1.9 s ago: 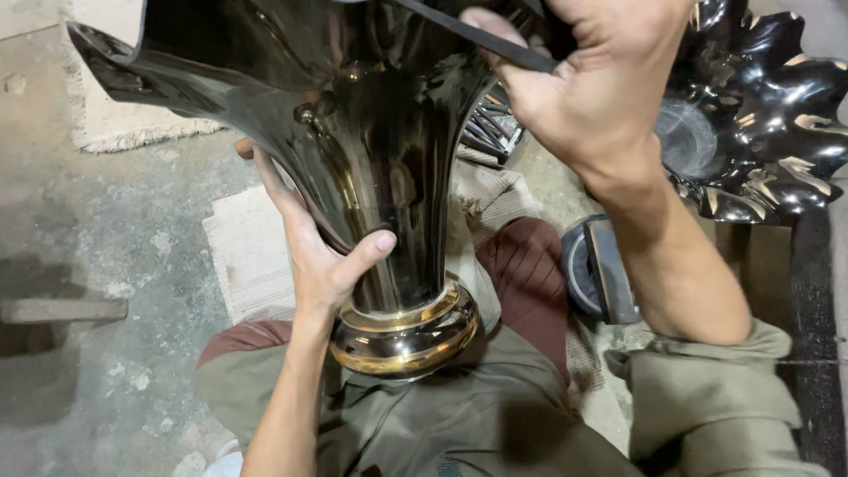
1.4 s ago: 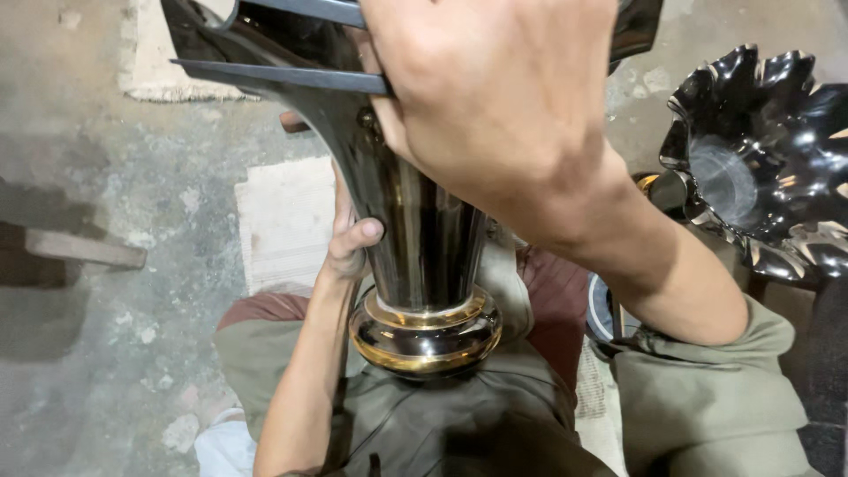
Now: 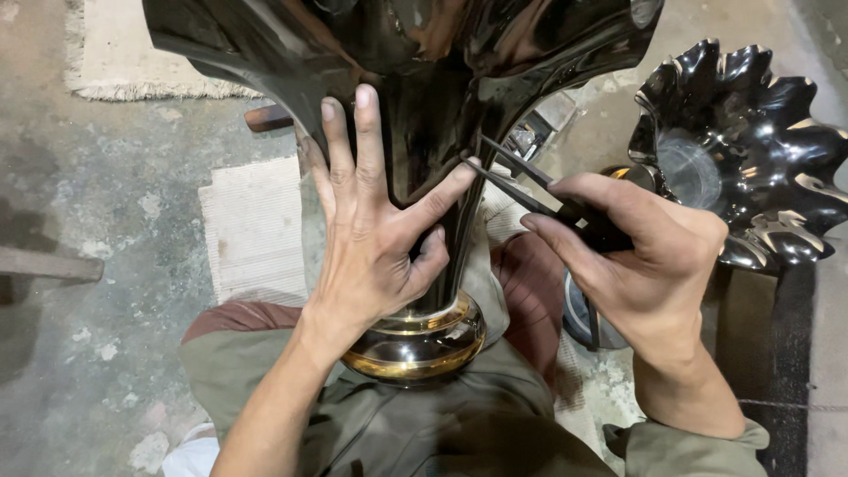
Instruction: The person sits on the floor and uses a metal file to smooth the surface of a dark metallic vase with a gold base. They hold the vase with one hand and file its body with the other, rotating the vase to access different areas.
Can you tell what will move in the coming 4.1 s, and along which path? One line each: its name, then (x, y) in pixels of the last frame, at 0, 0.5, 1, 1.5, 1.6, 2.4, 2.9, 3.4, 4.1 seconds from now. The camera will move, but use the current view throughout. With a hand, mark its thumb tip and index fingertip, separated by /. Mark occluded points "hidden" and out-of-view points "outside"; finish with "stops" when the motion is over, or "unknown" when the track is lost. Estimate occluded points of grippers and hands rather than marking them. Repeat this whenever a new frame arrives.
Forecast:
two-pronged metal tool (dividers): (556, 205) (548, 201) (538, 195) (532, 194) (531, 195) (502, 217) (492, 217) (491, 217) (504, 224)
left hand: (435, 229)/(471, 169) (432, 232)/(468, 173) (427, 234)/(461, 179) (431, 233)/(462, 178) (431, 233)/(462, 178) (442, 226)/(479, 164) (448, 224)/(485, 158) (444, 226)/(481, 164) (451, 227)/(466, 177)
right hand: (532, 211)/(561, 176) (531, 211)/(548, 167) (531, 202)/(541, 184) (526, 208)/(539, 167) (526, 213)/(538, 169) (522, 230)/(495, 195) (501, 243)/(478, 195) (500, 231)/(479, 191) (490, 256)/(475, 190)

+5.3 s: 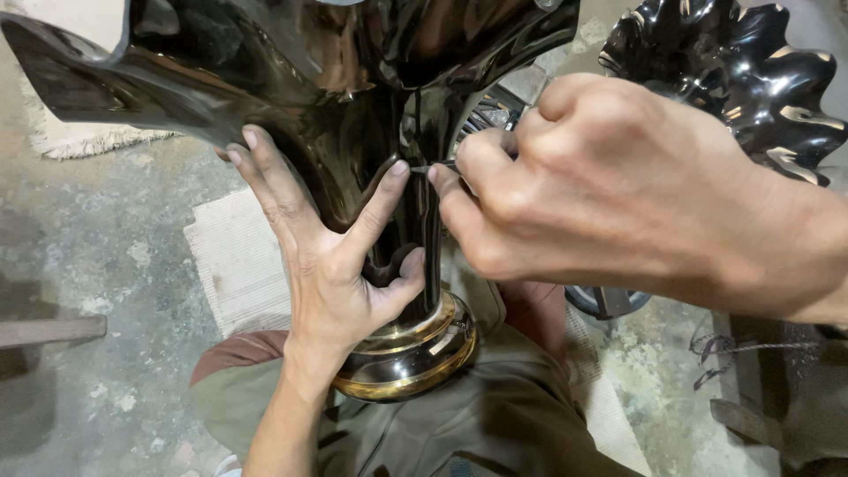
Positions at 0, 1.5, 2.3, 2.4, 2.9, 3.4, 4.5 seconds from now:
dark fluted vase with gold base: (364, 152) (366, 154) (344, 183) (343, 181) (372, 160) stops
two-pronged metal tool (dividers): (484, 162) (544, 46) (304, 154) (350, 144) (521, 162) (531, 195) (510, 194)
left hand: (420, 252)/(403, 171) (382, 239)/(236, 152) (313, 250)/(272, 167) (360, 252)/(231, 167) (410, 235)/(281, 160) (406, 238)/(439, 179) (412, 231)/(440, 173)
right hand: (526, 179)/(521, 158) (493, 46)/(530, 13) (297, 151)/(219, 10) (362, 144)/(285, 13) (495, 179)/(507, 97) (512, 212)/(533, 168) (510, 214)/(508, 169)

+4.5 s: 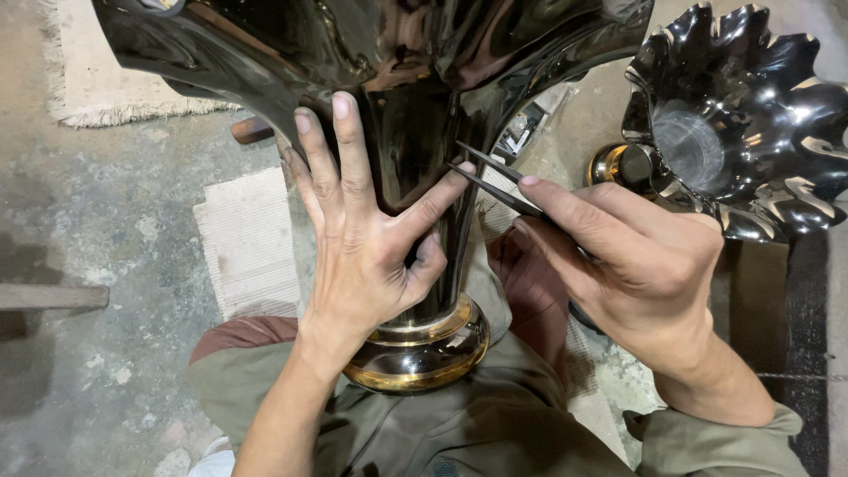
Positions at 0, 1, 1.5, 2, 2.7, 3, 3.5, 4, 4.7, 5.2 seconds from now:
two-pronged metal tool (dividers): (534, 201) (499, 232) (508, 191) (506, 191) (491, 229) (485, 229) (470, 189) (500, 191) (499, 190) (486, 199)
left hand: (428, 230)/(463, 175) (444, 226)/(474, 167) (428, 230)/(470, 175) (431, 230)/(468, 171) (446, 224)/(477, 163) (447, 227)/(478, 160) (442, 227)/(481, 164) (434, 238)/(468, 177) (439, 234)/(465, 175) (437, 232)/(474, 167)
right hand: (532, 222)/(535, 177) (489, 251)/(466, 213) (526, 215)/(512, 190) (525, 215)/(511, 189) (506, 251)/(481, 210) (491, 249)/(474, 205) (497, 219)/(483, 185) (522, 223)/(507, 186) (529, 225)/(513, 183) (530, 215)/(506, 189)

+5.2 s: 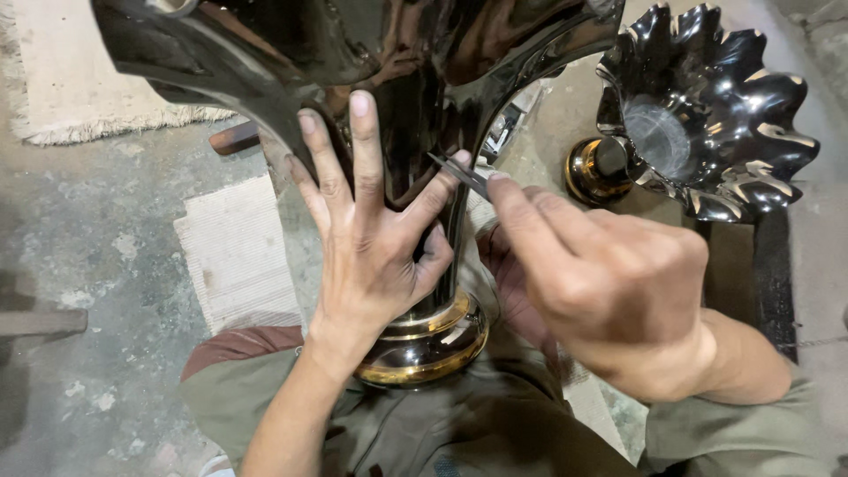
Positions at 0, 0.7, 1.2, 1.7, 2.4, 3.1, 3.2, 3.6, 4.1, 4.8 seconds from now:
dark fluted vase with gold base: (398, 146) (401, 146) (402, 147) (396, 145) (398, 143) (398, 140) (396, 141) (395, 141) (395, 138) (382, 178)
two-pronged metal tool (dividers): (484, 187) (486, 217) (486, 211) (514, 187) (518, 161) (515, 157) (514, 156) (510, 155) (622, 78) (281, 90)
left hand: (432, 226)/(466, 160) (456, 219)/(474, 161) (454, 219)/(469, 172) (443, 234)/(408, 164) (437, 233)/(440, 164) (438, 233)/(440, 158) (437, 237)/(437, 162) (436, 240)/(435, 159) (411, 247)/(275, 148) (329, 225)/(383, 199)
right hand: (526, 199)/(502, 176) (498, 244)/(472, 185) (493, 233)/(470, 188) (502, 223)/(513, 164) (558, 181)/(578, 170) (564, 166)/(592, 185) (567, 163)/(587, 180) (556, 168)/(598, 186) (527, 121)/(550, 16) (263, 93)/outside

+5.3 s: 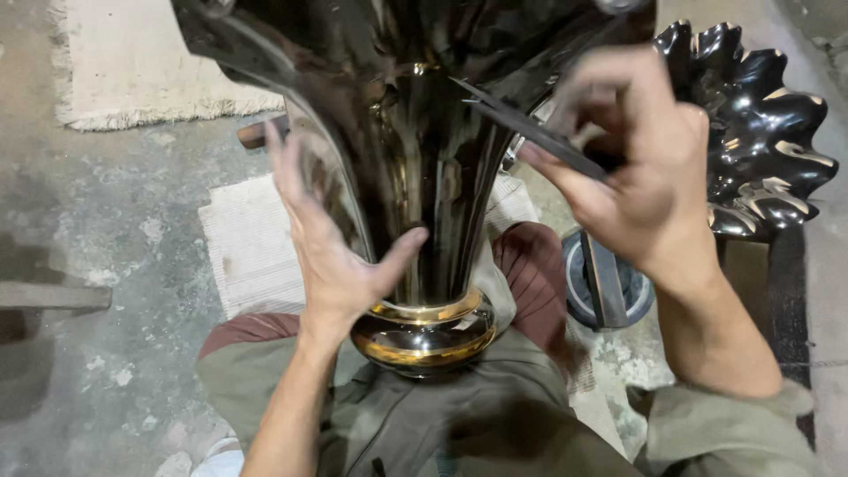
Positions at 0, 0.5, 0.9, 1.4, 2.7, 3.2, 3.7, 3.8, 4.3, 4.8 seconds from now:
dark fluted vase with gold base: (417, 146) (433, 144) (437, 139) stops
two-pronged metal tool (dividers): (550, 142) (575, 206) (576, 201) (565, 199) (522, 185) (526, 206) (509, 170) (522, 174) (543, 192) (535, 188)
left hand: (422, 230)/(280, 150) (433, 230)/(455, 180) (450, 227)/(493, 168) (449, 222)/(494, 169) (457, 222)/(500, 164) (465, 216)/(510, 155) (467, 219)/(507, 160) (465, 222)/(506, 163) (456, 225)/(502, 166) (459, 224)/(502, 167)
right hand: (523, 133)/(569, 84) (542, 211)/(587, 163) (556, 219)/(578, 180) (550, 214)/(564, 172) (553, 221)/(543, 181) (532, 224)/(515, 182) (536, 212)/(520, 177) (536, 212)/(535, 174) (545, 220)/(548, 174) (551, 216)/(542, 176)

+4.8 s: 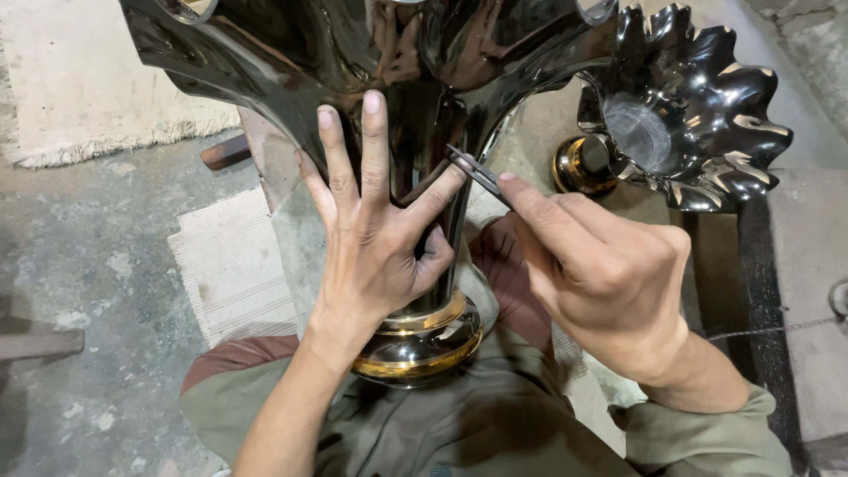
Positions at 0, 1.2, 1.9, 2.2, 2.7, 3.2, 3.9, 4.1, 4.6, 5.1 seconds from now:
dark fluted vase with gold base: (405, 146) (404, 146) (402, 143) (403, 145) (402, 145) (399, 143) (399, 145) (401, 141) (396, 156) (359, 195)
two-pronged metal tool (dividers): (501, 189) (497, 198) (503, 158) (506, 159) (507, 159) (502, 160) (491, 164) (572, 172) (466, 47) (247, 127)
left hand: (432, 230)/(468, 169) (445, 232)/(456, 191) (427, 231)/(434, 165) (432, 229)/(437, 164) (432, 233)/(438, 167) (428, 233)/(438, 164) (426, 233)/(430, 164) (429, 235)/(354, 141) (387, 242)/(244, 146) (323, 245)/(308, 164)
right hand: (520, 215)/(506, 178) (470, 236)/(482, 183) (543, 173)/(564, 162) (552, 157)/(568, 159) (541, 175)/(545, 160) (533, 161)/(548, 162) (533, 174)/(528, 164) (539, 200)/(545, 80) (474, 53)/outside (245, 110)/outside

